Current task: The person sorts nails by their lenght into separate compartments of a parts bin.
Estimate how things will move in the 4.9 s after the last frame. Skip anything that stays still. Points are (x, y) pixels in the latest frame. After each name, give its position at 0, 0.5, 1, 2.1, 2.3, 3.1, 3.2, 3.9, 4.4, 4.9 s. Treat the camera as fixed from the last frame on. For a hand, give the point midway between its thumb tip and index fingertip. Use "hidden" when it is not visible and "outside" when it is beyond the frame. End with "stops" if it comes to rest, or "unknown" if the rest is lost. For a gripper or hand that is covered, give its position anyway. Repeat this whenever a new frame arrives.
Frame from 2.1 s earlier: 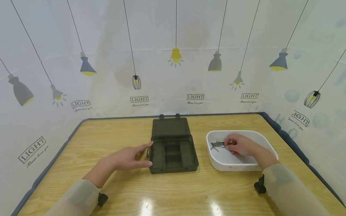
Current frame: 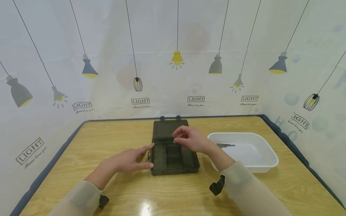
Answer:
short metal nail: (174, 137) (164, 146) (162, 150) (155, 161) stops
right hand: (174, 137) (165, 144) (164, 148) (214, 139) (217, 143) (215, 148) stops

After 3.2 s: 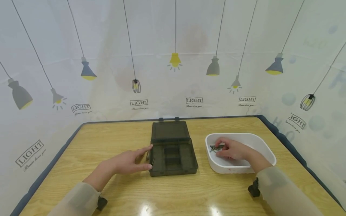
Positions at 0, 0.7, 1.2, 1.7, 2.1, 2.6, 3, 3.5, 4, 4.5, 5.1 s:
short metal nail: hidden hidden hidden hidden (216, 144) (205, 138) (190, 140) (175, 141) (166, 145) (161, 154) (157, 161)
right hand: (213, 149) (214, 149) (214, 148) (216, 147) (215, 143) (205, 138) (190, 139) (176, 140) (167, 147) (162, 152) (167, 148)

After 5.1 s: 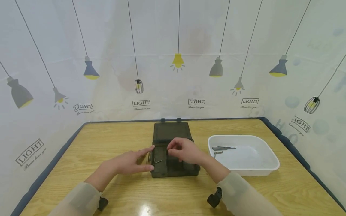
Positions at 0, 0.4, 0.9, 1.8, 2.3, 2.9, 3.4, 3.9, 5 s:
short metal nail: hidden hidden hidden hidden hidden (222, 147) (215, 141) (192, 137) (164, 154)
right hand: (169, 149) (194, 141) (218, 149) (219, 152) (220, 153) (221, 148) (213, 140) (192, 136) (166, 149)

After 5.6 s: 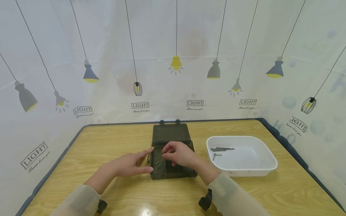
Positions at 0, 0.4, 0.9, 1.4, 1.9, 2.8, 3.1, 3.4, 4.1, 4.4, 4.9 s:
short metal nail: (214, 158) (214, 158) (214, 158) (214, 158) (215, 159) (215, 153) (215, 151) (214, 148) (203, 143) (194, 143) (182, 145)
right hand: (164, 153) (171, 149) (203, 141) (214, 153) (214, 154) (215, 153) (215, 149) (215, 147) (203, 143) (196, 144) (185, 145)

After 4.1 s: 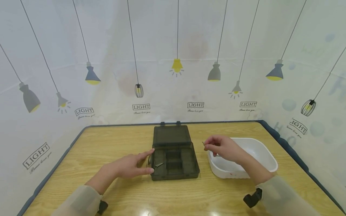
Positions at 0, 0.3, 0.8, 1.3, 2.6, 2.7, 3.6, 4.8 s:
short metal nail: (204, 144) (195, 145) (183, 147) (173, 148) (158, 163) (158, 163) hidden hidden
right hand: (204, 145) (196, 146) (185, 147) (175, 147) (170, 154) (173, 152) (215, 149) (217, 154)

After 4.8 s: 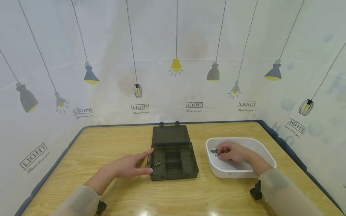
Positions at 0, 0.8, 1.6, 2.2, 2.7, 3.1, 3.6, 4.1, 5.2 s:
short metal nail: (218, 156) (218, 157) (216, 147) (193, 146) (176, 149) (168, 153) (162, 158) (160, 162) (155, 173)
right hand: (216, 154) (216, 154) (213, 144) (193, 145) (176, 148) (169, 151) (163, 155) (162, 157) (198, 139)

